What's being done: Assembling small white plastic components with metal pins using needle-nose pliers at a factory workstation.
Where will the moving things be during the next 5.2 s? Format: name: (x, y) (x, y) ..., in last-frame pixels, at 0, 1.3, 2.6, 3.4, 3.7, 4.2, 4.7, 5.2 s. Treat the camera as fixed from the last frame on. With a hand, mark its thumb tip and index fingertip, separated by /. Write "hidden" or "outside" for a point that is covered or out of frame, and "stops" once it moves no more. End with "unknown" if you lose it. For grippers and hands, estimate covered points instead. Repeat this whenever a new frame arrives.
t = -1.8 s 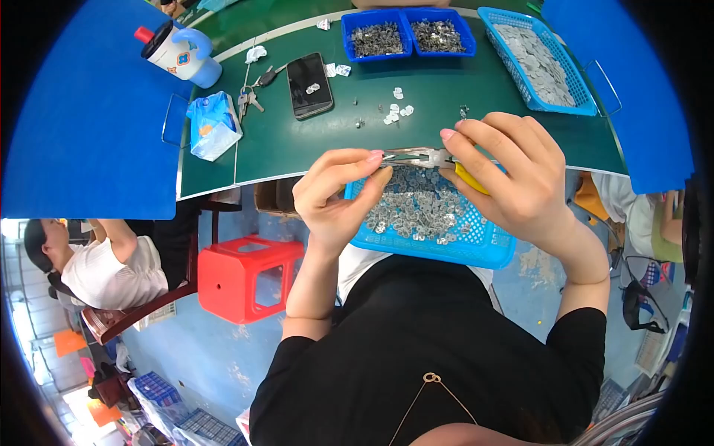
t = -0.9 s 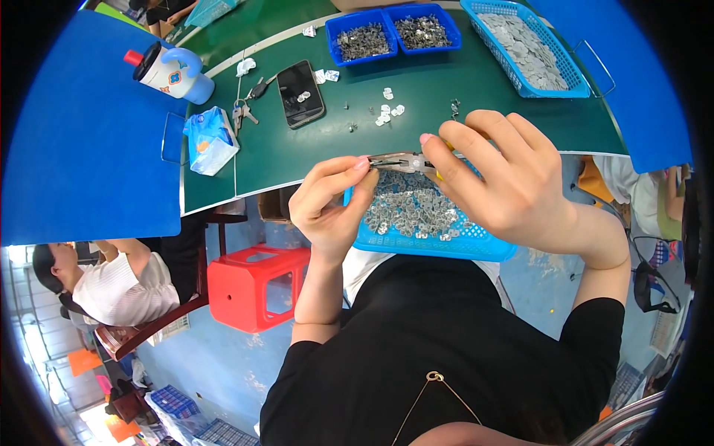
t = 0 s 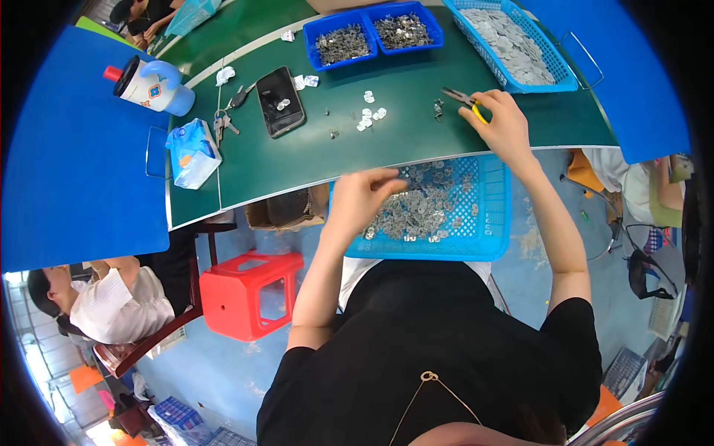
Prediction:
small white plastic plate: (364, 124) hidden (384, 147) (392, 150) (392, 151) (378, 150) (362, 159) (351, 143)
small metal clip: (437, 114) hidden (389, 154) (396, 155) (389, 155) (380, 155) (358, 158) (347, 139)
left hand: (397, 184)/(391, 168) (370, 149)/(367, 144) (378, 158)/(381, 138) (389, 170)/(380, 155) (391, 171)/(384, 159) (370, 161)/(367, 162) (350, 161)/(349, 161) (340, 146)/(337, 140)
right hand: (464, 114)/(474, 100) (441, 160)/(438, 147) (401, 159)/(396, 145) (404, 157)/(404, 144) (401, 157)/(402, 146) (392, 165)/(389, 151) (370, 143)/(364, 134) (358, 118)/(352, 108)

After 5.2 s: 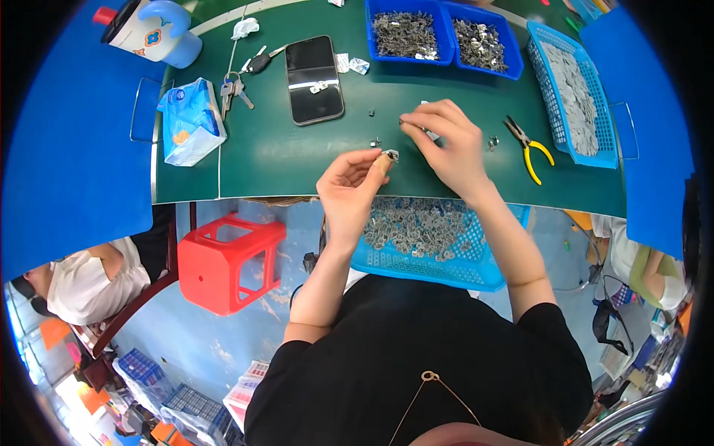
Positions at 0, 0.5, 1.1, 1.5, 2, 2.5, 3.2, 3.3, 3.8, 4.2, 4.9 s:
yellow-handled needle-nose pliers: (528, 145) (528, 145) (528, 145) (528, 145) (528, 145) (528, 145) (528, 148) (508, 170) (486, 189) (489, 191) (495, 185)
small white plastic plate: (392, 155) (395, 149) (397, 150) (398, 153) (421, 151) (427, 152) (430, 167) (429, 170) (429, 172) (435, 176) (435, 175)
small metal clip: (394, 156) hidden hidden hidden (422, 152) hidden hidden hidden hidden hidden hidden
left hand: (382, 160)/(379, 151) (391, 162)/(387, 142) (394, 161)/(391, 141) (394, 160)/(393, 144) (405, 159)/(405, 144) (418, 159)/(415, 147) (421, 172)/(417, 164) (421, 175)/(418, 169) (419, 174)/(418, 170) (425, 179)/(423, 175) (427, 186)/(422, 174)
right hand: (409, 132)/(407, 120) (411, 157)/(405, 148) (416, 166)/(400, 149) (416, 173)/(404, 148) (433, 161)/(428, 138) (440, 167)/(436, 150) (524, 157)/(531, 146) (507, 177)/(518, 155) (490, 200)/(498, 170) (493, 199)/(502, 173) (500, 194)/(508, 165)

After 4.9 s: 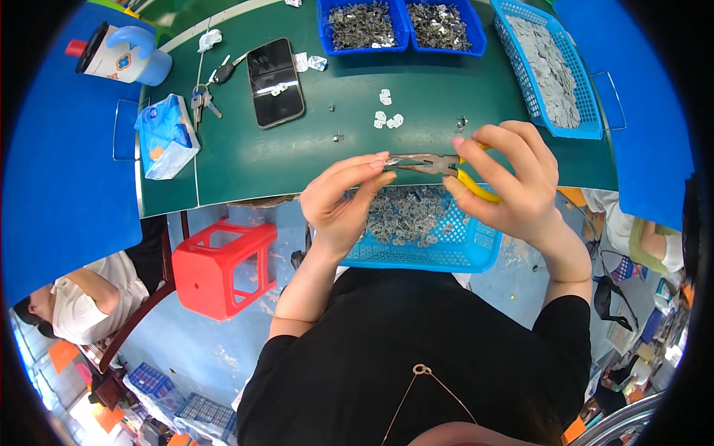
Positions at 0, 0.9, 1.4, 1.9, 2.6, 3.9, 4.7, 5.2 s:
yellow-handled needle-nose pliers: (455, 166) (448, 175) (455, 170) (452, 169) (453, 176) (504, 122) stops
small white plastic plate: (379, 119) (379, 119) (379, 119) (379, 119) (379, 119) hidden (408, 169) (414, 161)
small metal clip: (460, 127) (460, 127) (460, 127) (460, 127) (460, 127) (453, 137) (434, 148) (420, 156)
left hand: (388, 175)/(379, 164) (383, 171)/(385, 159) (386, 172)/(381, 159) (386, 170)/(380, 156) (388, 170)/(379, 154) (386, 191)/(392, 166) (400, 179)/(402, 162) (340, 151)/(334, 140)
right hand: (465, 175)/(464, 143) (462, 184)/(461, 158) (466, 182)/(468, 151) (465, 179)/(466, 146) (464, 185)/(465, 157) (458, 147)/(461, 134) (427, 179)/(420, 169) (425, 164)/(423, 150)

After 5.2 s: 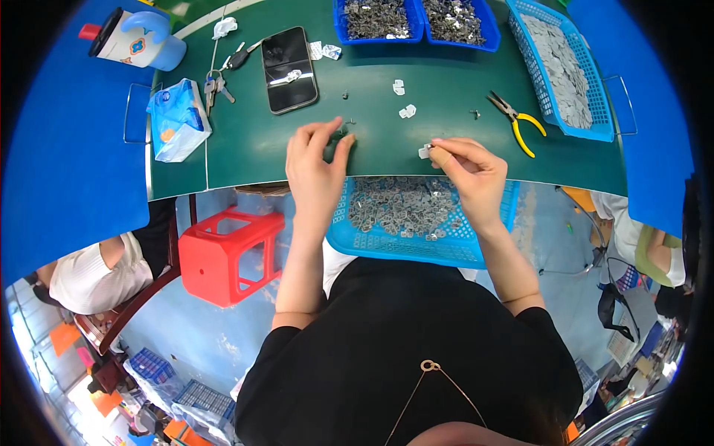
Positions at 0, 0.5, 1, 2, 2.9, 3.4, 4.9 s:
yellow-handled needle-nose pliers: (515, 117) (515, 117) (515, 117) (515, 117) (513, 117) (478, 167) (465, 177)
small white plastic plate: (425, 152) (396, 136) (383, 134) (385, 140) (390, 147) (401, 163) (395, 169)
small metal clip: (431, 147) (400, 132) (389, 131) (388, 145) (394, 153) hidden hidden
tiny metal pin piece: (340, 133) (357, 135) (378, 138) hidden hidden hidden hidden
left hand: (351, 139)/(345, 128) (352, 138)/(351, 125) (376, 151)/(367, 134) (376, 152)/(374, 144) (382, 150)/(374, 138) (395, 167)/(384, 164) (393, 177)/(381, 169)
right hand: (435, 155)/(434, 140) (408, 141)/(406, 126) (399, 145)/(399, 128) (396, 154)/(399, 142) (500, 122)/(517, 99) (480, 174)/(491, 138) (482, 185)/(476, 146)

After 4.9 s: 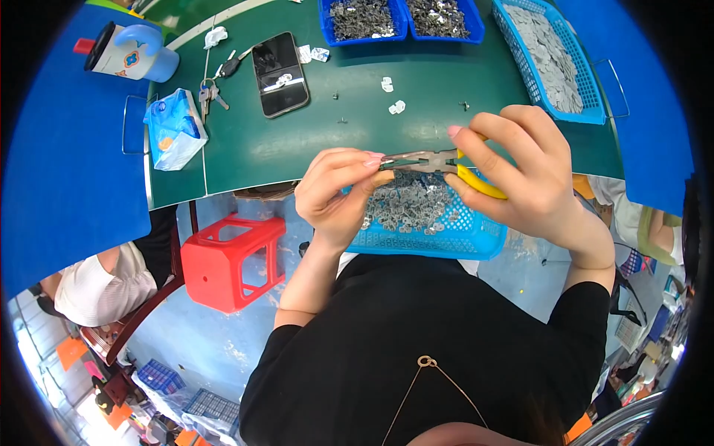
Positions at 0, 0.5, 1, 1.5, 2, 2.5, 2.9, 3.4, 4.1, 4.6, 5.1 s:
yellow-handled needle-nose pliers: (453, 163) (446, 170) (451, 161) (499, 104) stops
small white plastic plate: (397, 107) (397, 107) (397, 107) (397, 107) (395, 120) (392, 133) (398, 126) (398, 124) (415, 118) (405, 112) (402, 115)
small metal clip: (464, 105) (464, 105) (464, 105) (464, 105) (448, 117) (431, 130) (403, 121) (400, 122) (415, 114) (407, 111) (404, 116)
left hand: (386, 170)/(373, 162) (389, 176)/(379, 164) (388, 178)/(380, 169) (420, 153)/(407, 116) (396, 176)/(409, 161) (391, 145)/(386, 124) (401, 140)/(394, 119) (401, 140)/(395, 117) (346, 125)/(345, 110) (393, 132)/(391, 121) (389, 127)/(393, 123)
right hand: (473, 172)/(463, 132) (468, 180)/(459, 142) (468, 175)/(464, 139) (489, 117)/(499, 93) (441, 171)/(439, 152) (437, 131)/(431, 122) (409, 124)/(407, 117) (408, 121)/(408, 116) (424, 113)/(425, 107) (416, 118)/(421, 111) (412, 125)/(418, 116)

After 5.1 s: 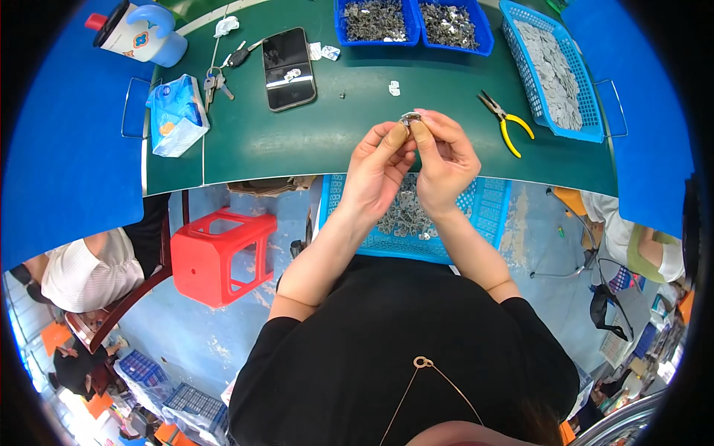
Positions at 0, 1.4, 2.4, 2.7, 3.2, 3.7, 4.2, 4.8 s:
yellow-handled needle-nose pliers: (504, 118) (504, 118) (506, 123) (465, 152) (455, 152) (465, 157) (463, 165) (459, 163)
small white plastic plate: (409, 118) (407, 123) (394, 139) (399, 144) (405, 145) (409, 151) (406, 162) (410, 157)
left hand: (394, 129)/(398, 126) (401, 138)/(395, 117) (388, 145)/(381, 139) (392, 149)/(388, 147) (397, 150)/(393, 147) (403, 159)/(400, 150) (403, 172)/(385, 149) (405, 171)/(403, 158)
right hand: (417, 129)/(424, 121) (414, 137)/(420, 127) (495, 127)/(506, 115) (470, 162)/(470, 129) (469, 159)/(467, 130) (477, 170)/(474, 140) stops

